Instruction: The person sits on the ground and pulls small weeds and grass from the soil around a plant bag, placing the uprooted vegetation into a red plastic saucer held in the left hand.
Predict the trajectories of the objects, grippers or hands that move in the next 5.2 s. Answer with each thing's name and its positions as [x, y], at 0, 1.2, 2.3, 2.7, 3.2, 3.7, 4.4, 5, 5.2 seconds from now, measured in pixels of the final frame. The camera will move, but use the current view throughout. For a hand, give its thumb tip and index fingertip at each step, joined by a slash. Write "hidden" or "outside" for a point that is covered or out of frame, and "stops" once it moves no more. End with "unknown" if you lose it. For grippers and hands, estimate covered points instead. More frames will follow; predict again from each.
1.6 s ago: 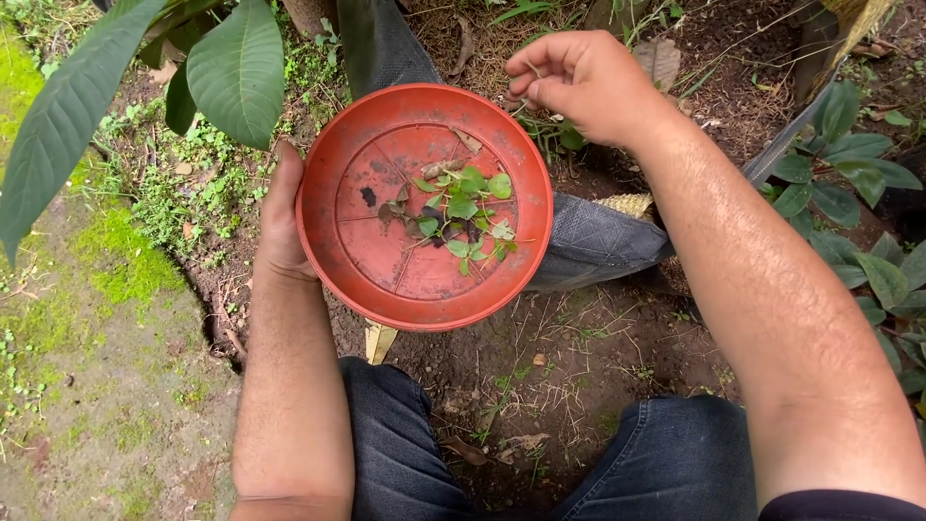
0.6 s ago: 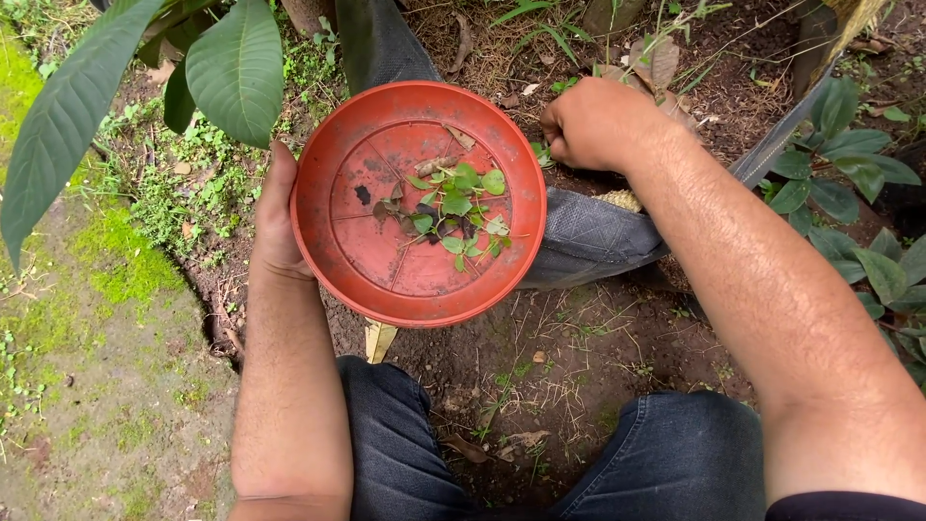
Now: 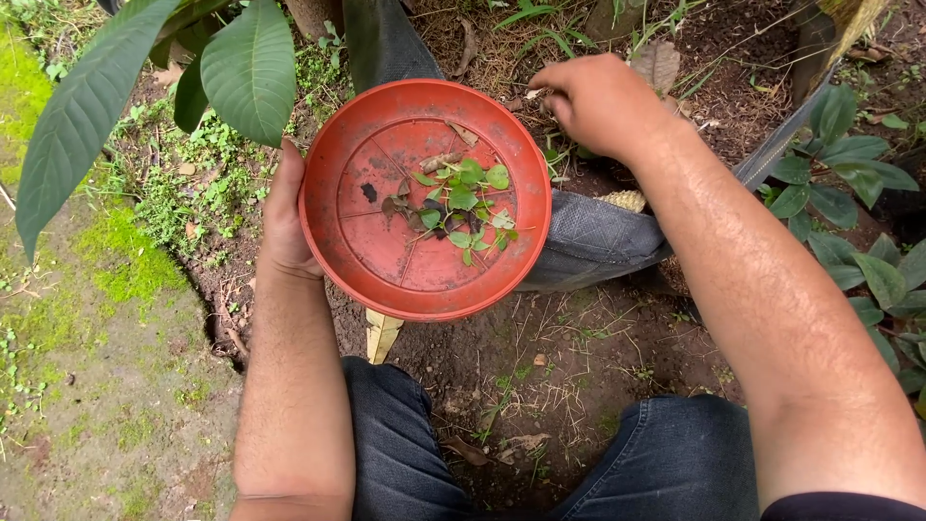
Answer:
red plastic saucer: [425, 200] [380, 207] [391, 204] [396, 205] [407, 212] [408, 211] [429, 207] [399, 202] [396, 202]
small round-leafed weed: hidden hidden hidden hidden hidden [533, 141] [525, 82] [433, 167] [433, 167]
left hand: [289, 142]/[361, 139] [237, 149]/[313, 126] [249, 148]/[323, 120] [255, 151]/[323, 115] [268, 149]/[341, 137] [265, 152]/[348, 140] [292, 146]/[368, 135] [260, 148]/[347, 131] [255, 148]/[343, 130]
right hand: [548, 104]/[528, 87] [531, 163]/[512, 117] [528, 138]/[522, 131] [547, 139]/[535, 137] [543, 131]/[539, 123] [538, 138]/[546, 134] [532, 74]/[516, 66] [533, 127]/[516, 110] [532, 180]/[523, 160]

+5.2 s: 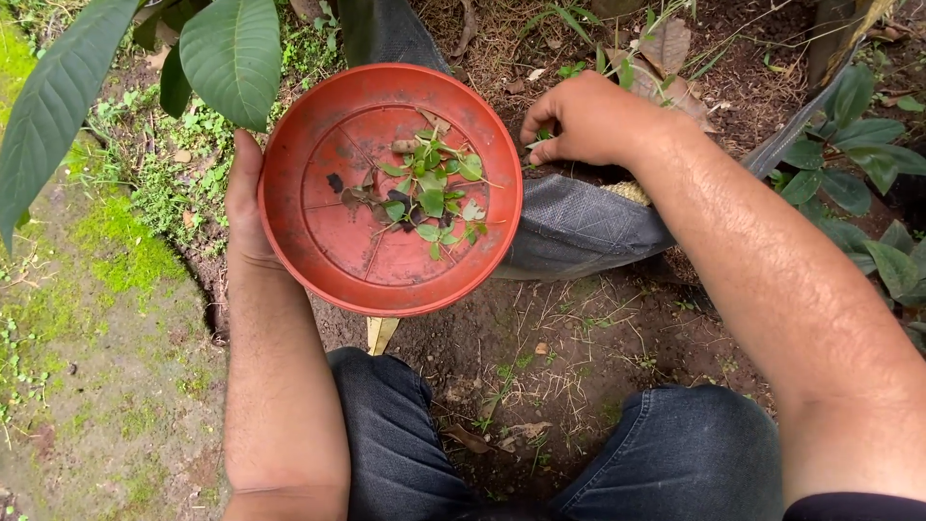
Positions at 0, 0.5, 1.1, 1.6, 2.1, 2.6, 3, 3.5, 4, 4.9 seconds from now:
red plastic saucer: [391, 190] [396, 192] [401, 195] [404, 197] [423, 186] [425, 187] [426, 188] [437, 207] [421, 202] [418, 205]
tiny green weed sprig: hidden hidden hidden hidden [488, 76] [451, 139] [457, 140] [480, 163] hidden hidden
left hand: [241, 133]/[334, 115] [249, 134]/[333, 114] [254, 136]/[343, 120] [254, 137]/[344, 120] [274, 130]/[363, 117] [276, 129]/[365, 116] [278, 132]/[372, 122] [294, 134]/[386, 134] [277, 137]/[372, 126] [274, 137]/[367, 135]
right hand: [533, 166]/[523, 145] [556, 94]/[518, 91] [557, 135]/[563, 120] [539, 125]/[541, 121] [495, 68]/[488, 68] [452, 121]/[426, 117] [469, 142]/[445, 139] [484, 112]/[490, 114] [558, 74]/[530, 54] [549, 48]/[565, 31]

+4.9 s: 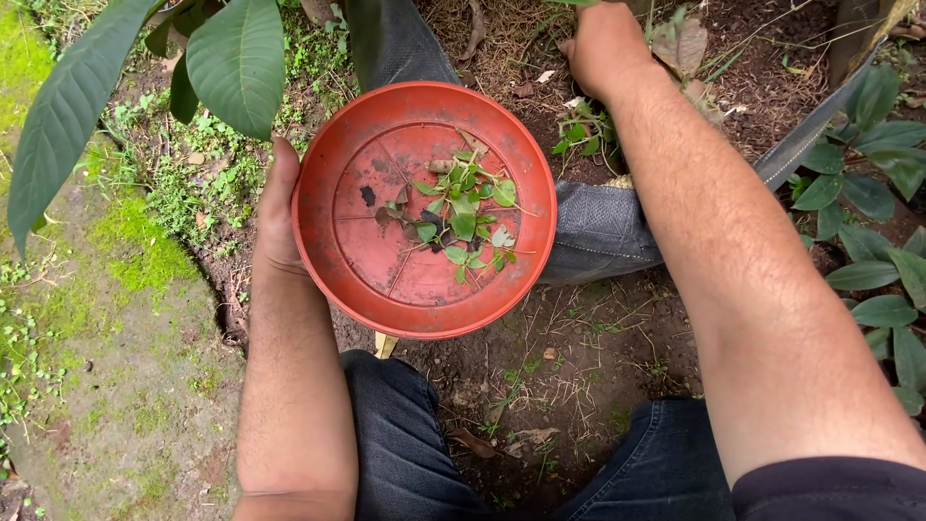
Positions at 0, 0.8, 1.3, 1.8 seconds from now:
red plastic saucer: [424, 210] [428, 209] [430, 200] [439, 187]
left hand: [280, 143]/[374, 140] [284, 141]/[379, 137] [283, 137]/[373, 128] [289, 136]/[375, 120]
right hand: [560, 49]/[577, 32] [558, 53]/[554, 59] [544, 27]/[554, 31] [483, 132]/[464, 131]

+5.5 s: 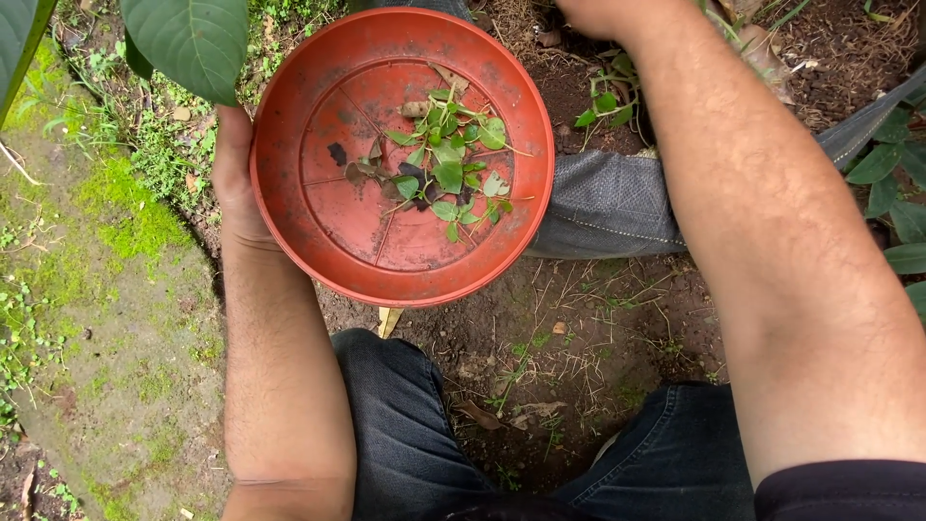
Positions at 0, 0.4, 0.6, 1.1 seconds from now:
red plastic saucer: [402, 156] [418, 147] [421, 144] [388, 151]
thin-stemmed weed seedling: hidden [464, 65] [463, 79] [430, 95]
left hand: [229, 105]/[334, 68] [235, 108]/[340, 71] [237, 104]/[343, 76] [209, 103]/[320, 68]

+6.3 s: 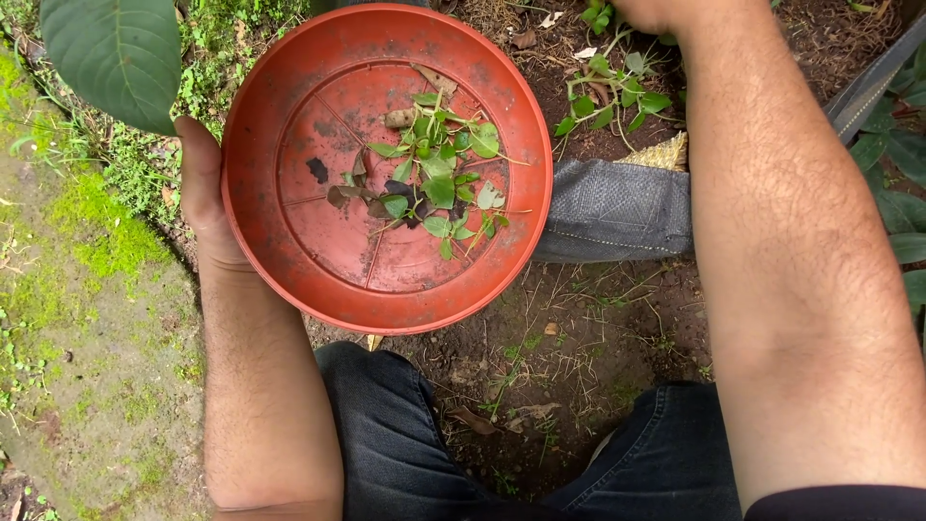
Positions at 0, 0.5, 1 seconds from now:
red plastic saucer: [388, 168] [395, 166] [409, 174]
left hand: [188, 126]/[308, 73] [186, 124]/[296, 78] [190, 142]/[323, 89]

